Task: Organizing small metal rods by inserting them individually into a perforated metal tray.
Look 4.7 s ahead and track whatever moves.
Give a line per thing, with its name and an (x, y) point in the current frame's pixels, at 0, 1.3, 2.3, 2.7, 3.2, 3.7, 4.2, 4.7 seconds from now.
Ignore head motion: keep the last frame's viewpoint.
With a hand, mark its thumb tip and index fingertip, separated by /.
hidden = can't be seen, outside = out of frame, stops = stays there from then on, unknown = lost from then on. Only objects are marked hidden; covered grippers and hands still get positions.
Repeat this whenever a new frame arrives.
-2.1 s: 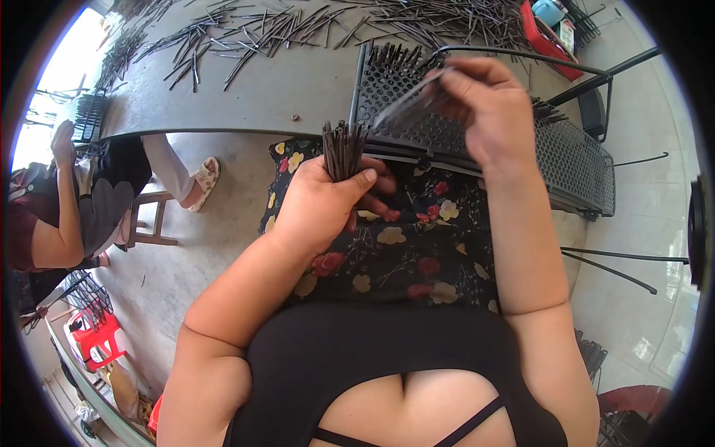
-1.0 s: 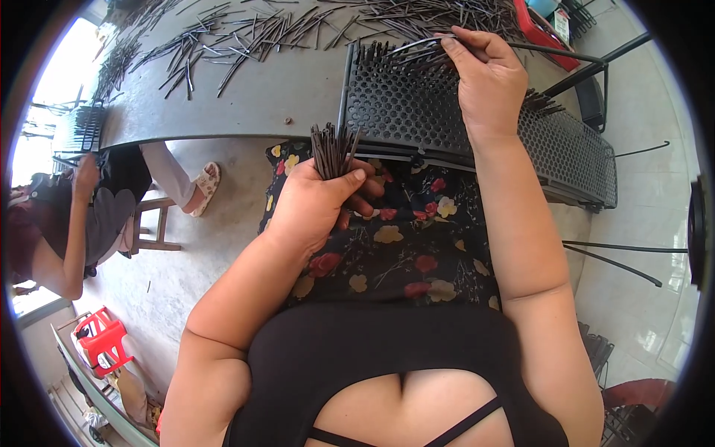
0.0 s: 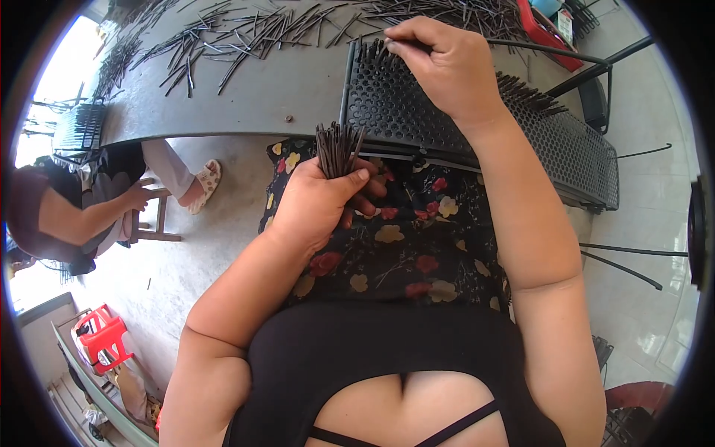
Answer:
bundle of thin dark metal rods: hidden (349, 158) (346, 156) (370, 153) (369, 158) stops
few thin dark metal rods: hidden hidden (391, 147) (473, 68) (480, 64) (461, 64) (464, 61) (456, 64)
right hand: (396, 44)/(394, 31) (382, 160)/(370, 118) (399, 138)/(395, 115) (496, 65)/(502, 54) (503, 64)/(509, 56) (489, 68)/(494, 60) (495, 64)/(499, 54) (484, 65)/(485, 52)

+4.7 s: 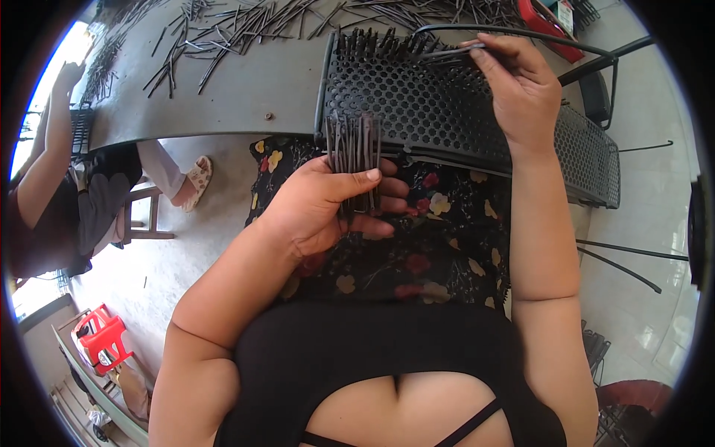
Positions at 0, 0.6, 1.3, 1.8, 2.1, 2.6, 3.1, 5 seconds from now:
bundle of thin dark metal rods: (354, 156) (353, 151) (343, 146) (359, 152) (367, 153) (354, 149) (357, 148) (379, 144)
few thin dark metal rods: (449, 53) (429, 36) (431, 33) hidden hidden hidden hidden hidden
few thin dark metal rods: hidden hidden hidden hidden (408, 143) (505, 66) (490, 62) hidden
left hand: (374, 169)/(392, 167) (369, 163)/(382, 163) (363, 159)/(371, 159) (384, 170)/(392, 165) (393, 178)/(405, 169) (384, 177)/(385, 168) (384, 178)/(386, 169) (403, 165)/(416, 166)
right hand: (480, 54)/(480, 39) (438, 29)/(430, 9) (448, 38)/(441, 21) (400, 138)/(400, 105) (411, 142)/(415, 114) (528, 65)/(538, 52) (516, 66)/(525, 54) (514, 92)/(515, 79)

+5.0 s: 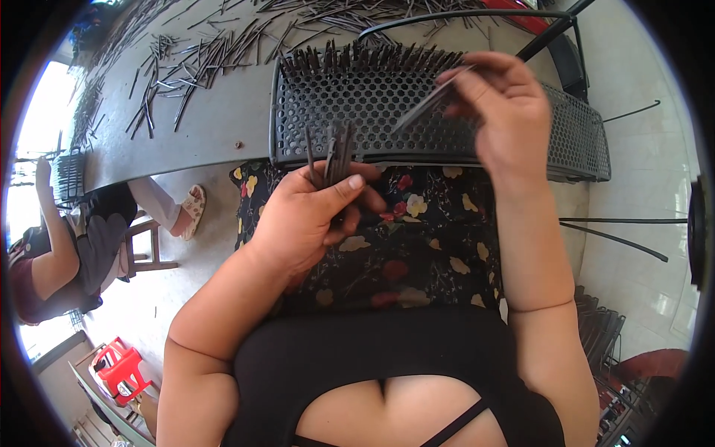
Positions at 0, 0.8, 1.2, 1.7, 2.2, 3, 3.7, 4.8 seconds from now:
bundle of thin dark metal rods: (333, 160) (326, 157) (322, 158) (323, 160) (322, 159) (347, 167) (363, 173) (343, 166)
few thin dark metal rods: (429, 101) (459, 56) (462, 67) (460, 71) (443, 55) (458, 58) hidden hidden
few thin dark metal rods: hidden hidden hidden hidden hidden hidden (387, 161) (484, 68)
left hand: (358, 176)/(375, 174) (350, 178)/(363, 177) (349, 180)/(358, 175) (349, 183)/(359, 176) (349, 185)/(357, 177) (351, 181)/(371, 187) (375, 189)/(398, 193) (358, 181)/(377, 183)
right hand: (461, 78)/(461, 65) (482, 49)/(484, 35) (490, 71)/(495, 64) (487, 74)/(491, 66) (453, 49)/(449, 38) (466, 49)/(459, 39) (392, 164)/(388, 135) (498, 67)/(502, 56)

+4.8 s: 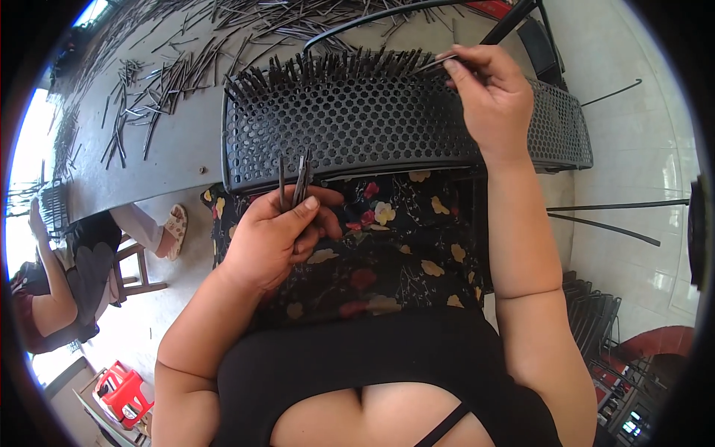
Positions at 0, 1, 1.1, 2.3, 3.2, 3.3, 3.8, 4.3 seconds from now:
bundle of thin dark metal rods: (297, 184) (312, 201) (310, 201) (307, 192) (307, 192) (313, 193) hidden hidden
few thin dark metal rods: hidden (329, 196) (327, 198) (477, 69) (458, 58) (447, 66) hidden hidden
left hand: (312, 199)/(334, 198) (337, 217)/(365, 214) (335, 217)/(361, 215) (338, 224)/(339, 212) (337, 224)/(340, 214) (337, 217)/(348, 215) (346, 228)/(349, 208) (339, 234)/(341, 208)
right hand: (453, 59)/(457, 47) (336, 197)/(320, 163) (335, 198)/(320, 168) (512, 63)/(513, 57) (457, 55)/(452, 43) (447, 68)/(443, 52) (501, 61)/(513, 46) (481, 69)/(485, 65)

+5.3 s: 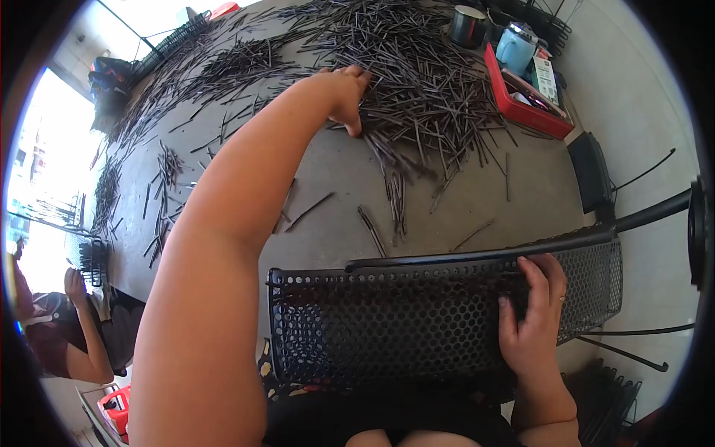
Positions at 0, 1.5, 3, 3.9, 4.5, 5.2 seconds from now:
thick bundle of dark metal rods: hidden hidden hidden (202, 105) (223, 135) (220, 200)
left hand: (352, 131)/(370, 74) (456, 141)/(466, 116) (283, 198)/(245, 137) (218, 106)/(208, 98) (204, 146)/(215, 98) (243, 212)/(199, 200)
right hand: (508, 302)/(526, 261) (494, 310)/(519, 266) (511, 291)/(531, 253) (514, 294)/(530, 260) (515, 291)/(547, 249) (518, 287)/(566, 244)

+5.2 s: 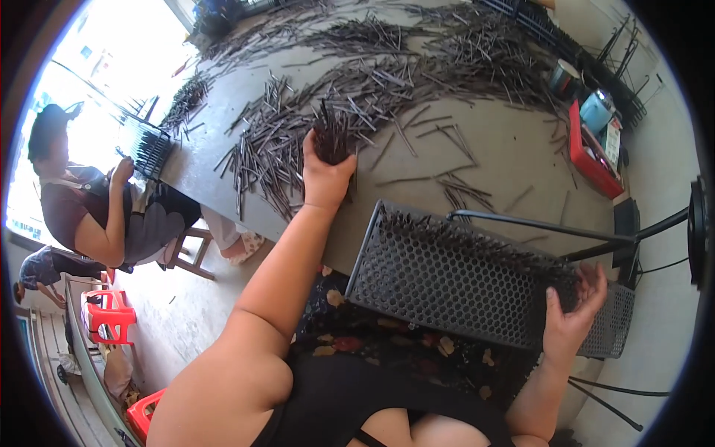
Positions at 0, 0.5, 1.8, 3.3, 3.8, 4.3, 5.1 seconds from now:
thick bundle of dark metal rods: (331, 136) (334, 135) (381, 387) (394, 350) (394, 346) (385, 330) (371, 333)
left hand: (349, 154)/(309, 129) (348, 150)/(336, 137) (373, 407)/(398, 386) (399, 380)/(404, 367) (399, 377)/(404, 361) (396, 361)/(398, 349) (386, 369)/(392, 351)
right hand: (555, 292)/(599, 265) (553, 290)/(595, 264) (371, 382)/(382, 382) (591, 282)/(607, 290) (582, 271)/(598, 270) (432, 356)/(426, 348) (435, 360)/(430, 353)

